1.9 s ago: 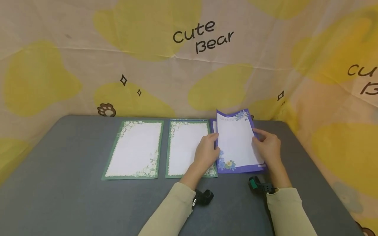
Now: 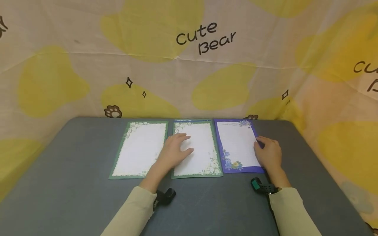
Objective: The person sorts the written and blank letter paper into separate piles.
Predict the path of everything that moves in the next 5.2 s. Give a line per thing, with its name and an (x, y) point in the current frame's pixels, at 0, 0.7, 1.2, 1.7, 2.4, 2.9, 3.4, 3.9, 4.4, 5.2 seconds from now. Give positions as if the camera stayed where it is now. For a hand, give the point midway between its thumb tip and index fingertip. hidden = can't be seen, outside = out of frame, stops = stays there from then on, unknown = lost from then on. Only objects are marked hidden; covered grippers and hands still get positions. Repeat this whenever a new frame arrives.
green-bordered letter paper: (197, 148) (196, 149) (196, 151) (196, 151) (200, 152) (202, 145) (209, 144) (227, 138) (248, 137) (244, 143)
left hand: (190, 143) (184, 147) (184, 149) (185, 150) (187, 147) (184, 138) (189, 139) (206, 132) (226, 133) (225, 140)
right hand: (255, 140) (242, 137) (207, 152) (207, 154) (212, 137) (214, 135) (221, 133) (242, 129) (263, 127) (259, 135)

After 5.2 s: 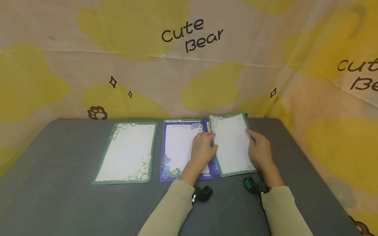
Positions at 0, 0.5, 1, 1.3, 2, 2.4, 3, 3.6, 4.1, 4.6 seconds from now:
left hand: (214, 139) (214, 142) (218, 145) (192, 145) (169, 148) (172, 152) (171, 154) (169, 149) (166, 143) (164, 141)
right hand: (248, 134) (246, 138) (245, 139) (245, 139) (246, 137) (205, 143) (194, 155) (201, 138) stops

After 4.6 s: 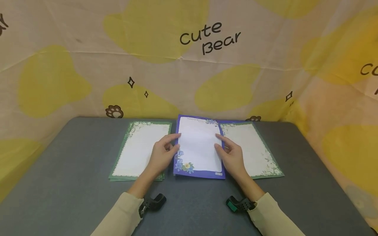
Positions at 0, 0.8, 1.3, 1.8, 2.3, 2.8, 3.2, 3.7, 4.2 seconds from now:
purple-bordered letter paper: (199, 147) (195, 149) (186, 148) (149, 147) (145, 151) stops
green-bordered letter paper: (196, 122) (196, 122) (196, 122) (196, 122) (196, 122) (196, 122) (196, 122) (196, 122) (199, 148)
left hand: (178, 141) (175, 141) (165, 140) (130, 138) (125, 144) (125, 145) (134, 139) (174, 140) (191, 146)
right hand: (213, 140) (211, 143) (204, 141) (168, 143) (161, 146) (161, 146) (180, 146) (202, 145) (204, 150)

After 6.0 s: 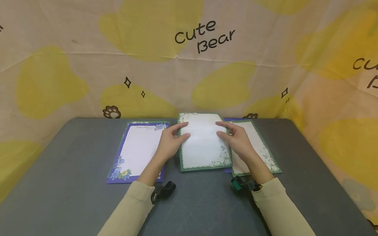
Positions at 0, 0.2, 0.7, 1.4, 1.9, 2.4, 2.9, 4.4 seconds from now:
green-bordered letter paper: (203, 142) (206, 140) (222, 130) (248, 137) (246, 145) (243, 146) (244, 148) (255, 150)
left hand: (187, 129) (188, 128) (201, 123) (225, 132) (226, 142) (228, 142) (230, 145) (232, 143)
right hand: (215, 127) (220, 126) (239, 121) (266, 127) (260, 137) (257, 138) (259, 140) (269, 138)

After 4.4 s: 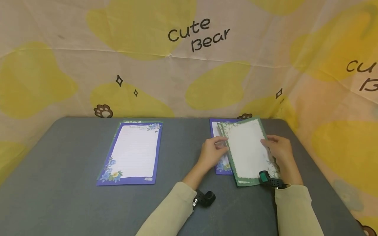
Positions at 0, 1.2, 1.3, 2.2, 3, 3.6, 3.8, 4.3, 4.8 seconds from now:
purple-bordered letter paper: (133, 152) (133, 152) (133, 152) (133, 152) (136, 156) (137, 142) (140, 140) (148, 138) (164, 143)
green-bordered letter paper: (249, 150) (242, 148) (238, 148) (208, 154) (200, 156) (176, 156) (167, 157) (138, 157) (131, 157)
left hand: (226, 144) (214, 139) (213, 140) (168, 154) (151, 160) (145, 142) (147, 140) (156, 137) (181, 149)
right hand: (263, 138) (255, 134) (252, 133) (219, 137) (212, 139) (192, 140) (178, 139) (161, 139) (179, 143)

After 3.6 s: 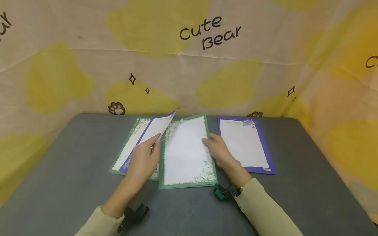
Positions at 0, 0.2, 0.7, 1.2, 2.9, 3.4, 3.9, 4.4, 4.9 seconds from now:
purple-bordered letter paper: (149, 138) (152, 136) (159, 135) (175, 139) (245, 145) stops
green-bordered letter paper: (186, 152) (177, 153) (150, 153) (143, 152) (145, 144) (152, 145) stops
stack of green-bordered letter paper: (130, 144) (130, 144) (130, 144) (130, 144) (128, 136) (133, 131) hidden hidden hidden
left hand: (157, 138) (159, 137) (167, 134) (191, 146) (124, 135) (126, 137) (131, 130) (137, 121) (168, 123)
right hand: (202, 137) (188, 136) (171, 136) (189, 140) (239, 138) (168, 150) (173, 138) (173, 123) (249, 119)

